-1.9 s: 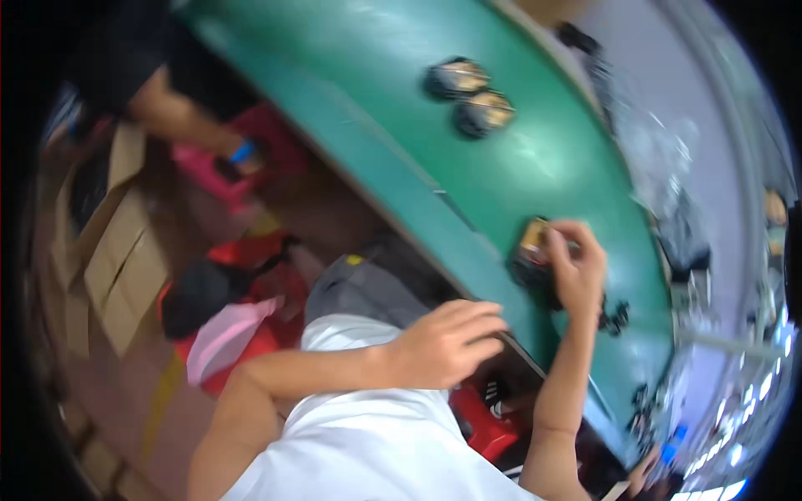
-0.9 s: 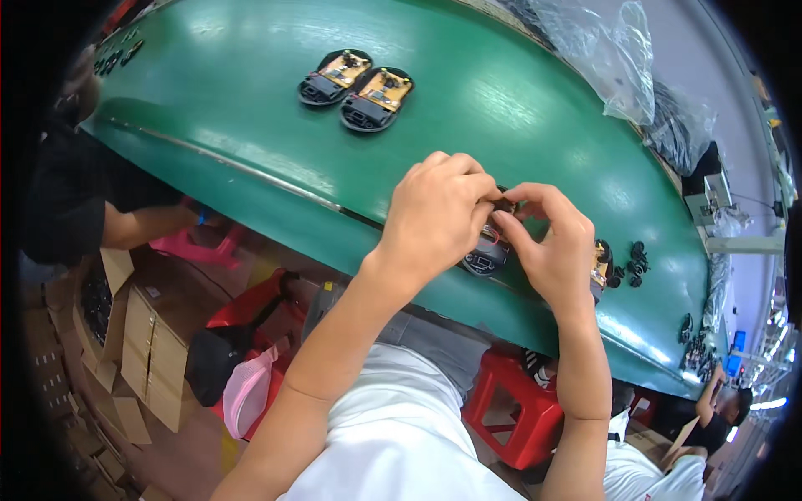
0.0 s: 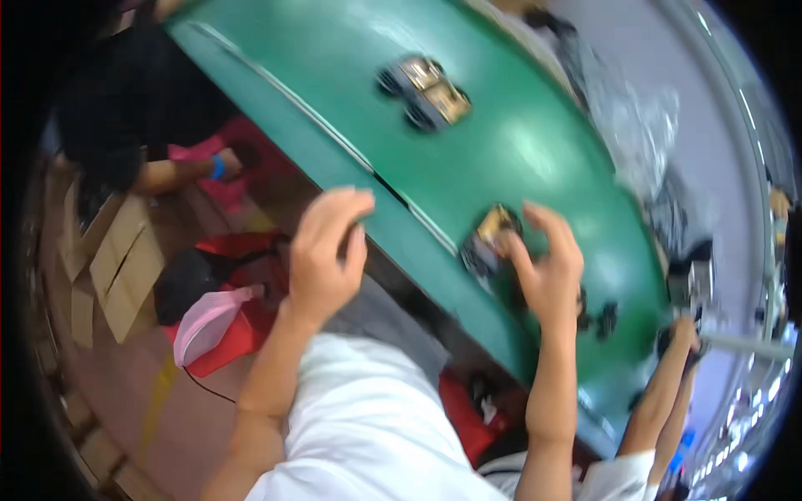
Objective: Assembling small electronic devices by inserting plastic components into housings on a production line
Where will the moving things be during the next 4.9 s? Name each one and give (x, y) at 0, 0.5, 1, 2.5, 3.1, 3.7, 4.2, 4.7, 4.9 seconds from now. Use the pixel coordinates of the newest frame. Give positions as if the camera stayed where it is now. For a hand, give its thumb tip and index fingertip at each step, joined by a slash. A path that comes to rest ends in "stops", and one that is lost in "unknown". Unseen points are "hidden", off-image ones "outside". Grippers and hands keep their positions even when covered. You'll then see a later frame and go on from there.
black mouse base with circuit board: (410, 76) (410, 76) (410, 76) (481, 111) (509, 132) (505, 146) (507, 161) stops
black mouse base with circuit board: (437, 106) (437, 106) (437, 106) (489, 146) (515, 170) (522, 184) (529, 195) stops
bunch of black scroll wheels: (603, 321) (603, 321) (603, 321) (603, 321) (609, 339) (626, 327) (638, 324) (637, 323) (632, 342)
left hand: (353, 232)/(369, 201) (449, 258)/(466, 251) (384, 188)/(387, 156) (496, 168)/(521, 140) (513, 190)/(536, 162) (518, 205)/(541, 169) (522, 230)/(544, 206) (321, 265)/(322, 258) (308, 292)/(306, 292)
right hand: (515, 238)/(531, 208) (551, 259)/(555, 242) (442, 325)/(440, 318) (471, 445)/(468, 415) (605, 336)/(627, 315) (628, 322)/(631, 325) (639, 318)/(640, 322) (641, 319)/(636, 324) (638, 334)/(632, 343)

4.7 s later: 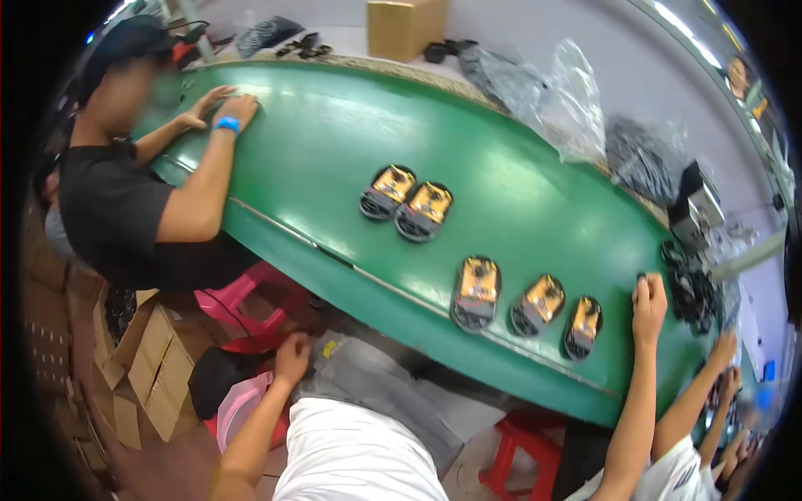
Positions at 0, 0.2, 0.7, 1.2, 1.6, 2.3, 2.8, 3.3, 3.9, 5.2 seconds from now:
black mouse base with circuit board: (387, 192) (387, 192) (387, 192) (387, 192) (387, 192) (480, 194) (544, 211) (554, 225) stops
black mouse base with circuit board: (424, 212) (424, 212) (424, 212) (424, 212) (424, 212) (521, 219) (575, 231) (581, 246) stops
bunch of black scroll wheels: (644, 284) (648, 304) (647, 329) (648, 295) (653, 292) (637, 279) (634, 282) (635, 288) (657, 308) (658, 308)
left hand: (307, 349)/(309, 342) (314, 377)/(314, 377) (341, 347)/(341, 348) (332, 351)/(333, 351) (449, 265)/(459, 213) (529, 226)/(522, 189) (560, 228)/(564, 194) (519, 224)/(518, 187) (472, 308)/(482, 294) (415, 282)/(419, 272)
right hand: (642, 279)/(640, 287) (646, 297)/(644, 309) (646, 325)/(644, 327) (646, 291)/(646, 295) (652, 289)/(653, 295) (634, 274)/(638, 277) (628, 277)/(633, 283) (630, 286)/(636, 288) (661, 291)/(662, 301) (656, 296)/(661, 283)

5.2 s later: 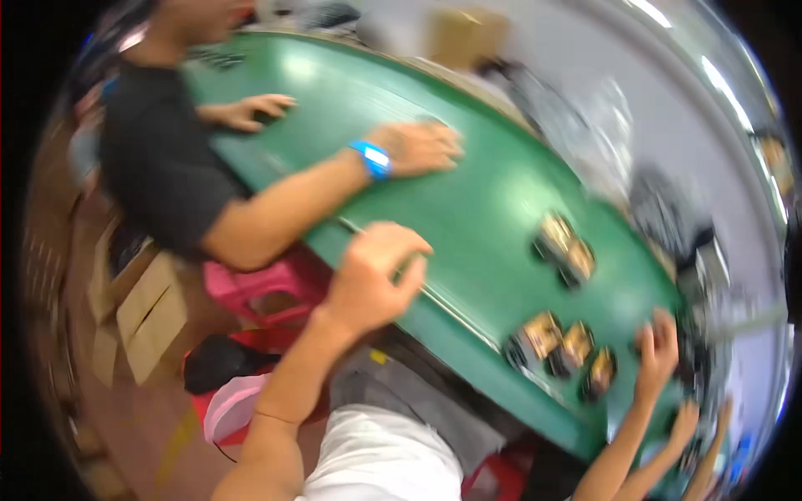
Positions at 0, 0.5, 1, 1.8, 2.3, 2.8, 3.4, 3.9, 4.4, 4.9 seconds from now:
black mouse base with circuit board: (576, 264) (576, 264) (576, 264) (579, 277) (576, 282) (577, 290) (579, 291) (578, 292) (601, 297) (601, 297)
black scroll wheel: hidden (591, 334) (602, 284) (588, 263) (587, 265) (587, 270) (587, 270) (587, 270) (594, 275) (601, 281)
left hand: (416, 262)/(422, 252) (536, 357)/(555, 323) (549, 300)/(556, 270) (555, 313)/(585, 280) (580, 261)/(585, 248) (579, 269)/(579, 260) (582, 271)/(581, 262) (581, 272)/(580, 263) (589, 284)/(604, 256) (558, 303)/(583, 267)
right hand: (647, 326)/(654, 314) (586, 338)/(598, 324) (597, 289)/(604, 277) (588, 271)/(594, 258) (587, 273)/(591, 262) (590, 276)/(593, 265) (591, 276)/(596, 267) (592, 272)/(591, 272) (642, 316)/(657, 285) (645, 342)/(661, 328)

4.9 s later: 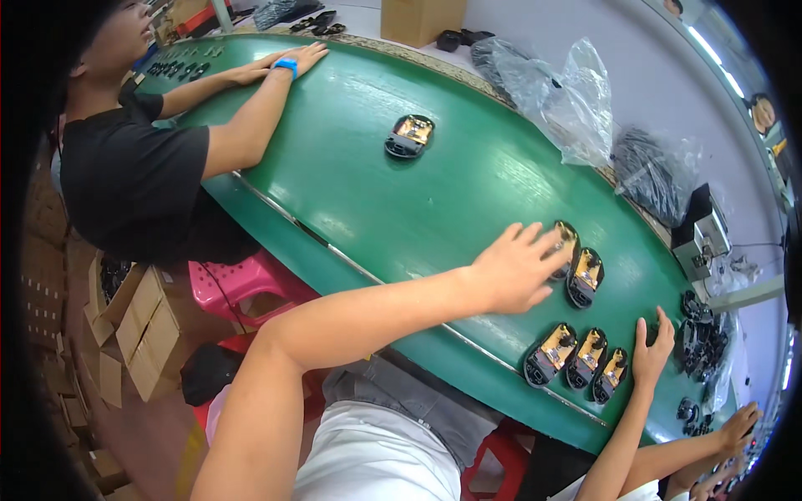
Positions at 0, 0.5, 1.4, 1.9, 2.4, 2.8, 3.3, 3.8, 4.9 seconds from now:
bunch of black scroll wheels: (652, 332) (661, 334) (658, 322) (659, 335) (668, 333) (683, 339) (625, 293) hidden hidden
left hand: (543, 288)/(569, 248) (389, 326)/(387, 284) (449, 406)/(453, 412) (453, 455)/(451, 454) (469, 451)/(462, 457) (464, 437)/(459, 443) (450, 429)/(452, 438) (445, 434)/(447, 441) (296, 343)/(280, 368)
right hand: (644, 326)/(661, 310) (657, 325)/(660, 326) (654, 311)/(656, 319) (653, 322)/(656, 329) (677, 313)/(666, 315) (698, 318)/(697, 314) (620, 260)/(610, 246) (461, 305)/(472, 297) (556, 307)/(553, 299)

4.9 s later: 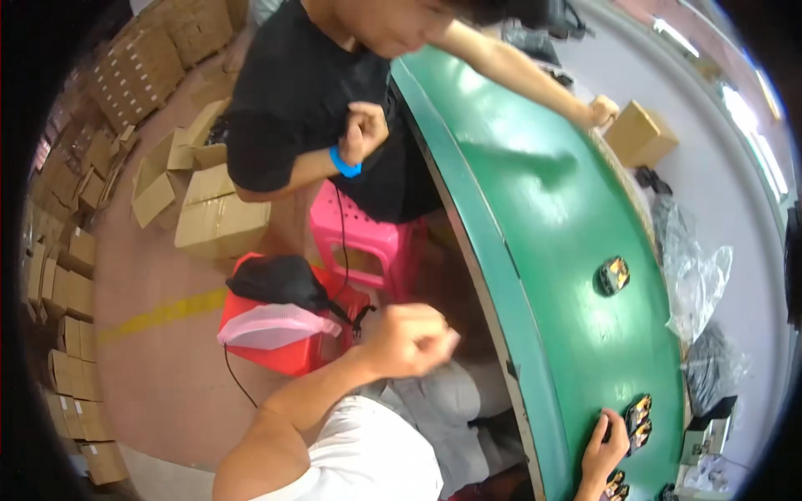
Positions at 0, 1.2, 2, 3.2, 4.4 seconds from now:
black mouse base with circuit board: (639, 411) (645, 424) (602, 401) (602, 398) (595, 414)
left hand: (455, 335)/(418, 343) (629, 416)/(647, 414) (558, 418)/(603, 400) (543, 459)/(572, 445) (605, 389)/(607, 383)
right hand: (606, 418)/(607, 412) (602, 430)/(617, 425) (597, 441)/(608, 436) (610, 395)/(619, 382) (609, 401)/(616, 394)

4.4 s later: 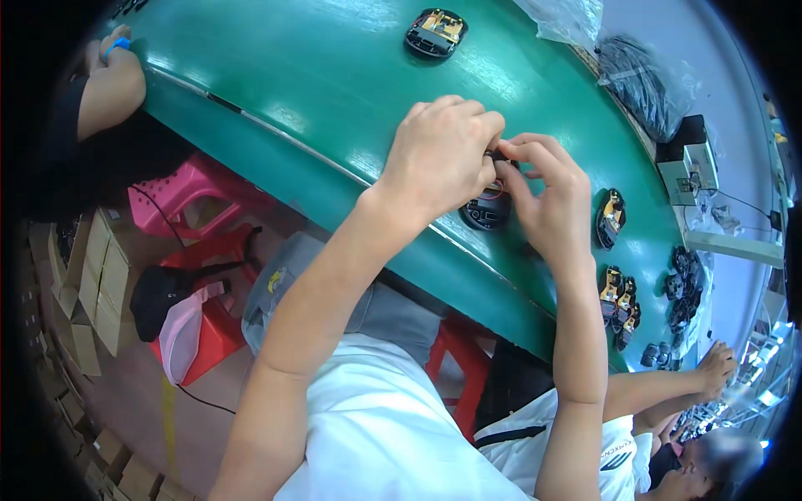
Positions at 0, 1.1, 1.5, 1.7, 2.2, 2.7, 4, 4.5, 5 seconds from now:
black mouse base with circuit board: (487, 194) (500, 192) (526, 203) (529, 204) (550, 204) stops
black mouse base with circuit board: (435, 34) (435, 34) (435, 34) (435, 34) (435, 34) (435, 34) (435, 34) (435, 34) (464, 161)
bunch of black scroll wheels: hidden (548, 253) (552, 253) (554, 255) (558, 261) (589, 259) (548, 245) (536, 255) (568, 305)
black scroll wheel: (496, 157) (533, 181) stops
left hand: (485, 152)/(482, 143) (476, 230)/(507, 149) (485, 227)/(523, 164) (492, 214)/(531, 170) (498, 209)/(535, 163) (490, 178)/(515, 139) (512, 250)/(544, 216) (513, 264)/(520, 234) (474, 205)/(506, 175)
right hand: (501, 166)/(506, 151) (522, 273)/(562, 224) (539, 254)/(556, 234) (540, 253)/(558, 235) (545, 253)/(561, 238) (605, 243)/(591, 217) (520, 236)/(528, 223) (522, 258)/(518, 239) (561, 298)/(558, 287)

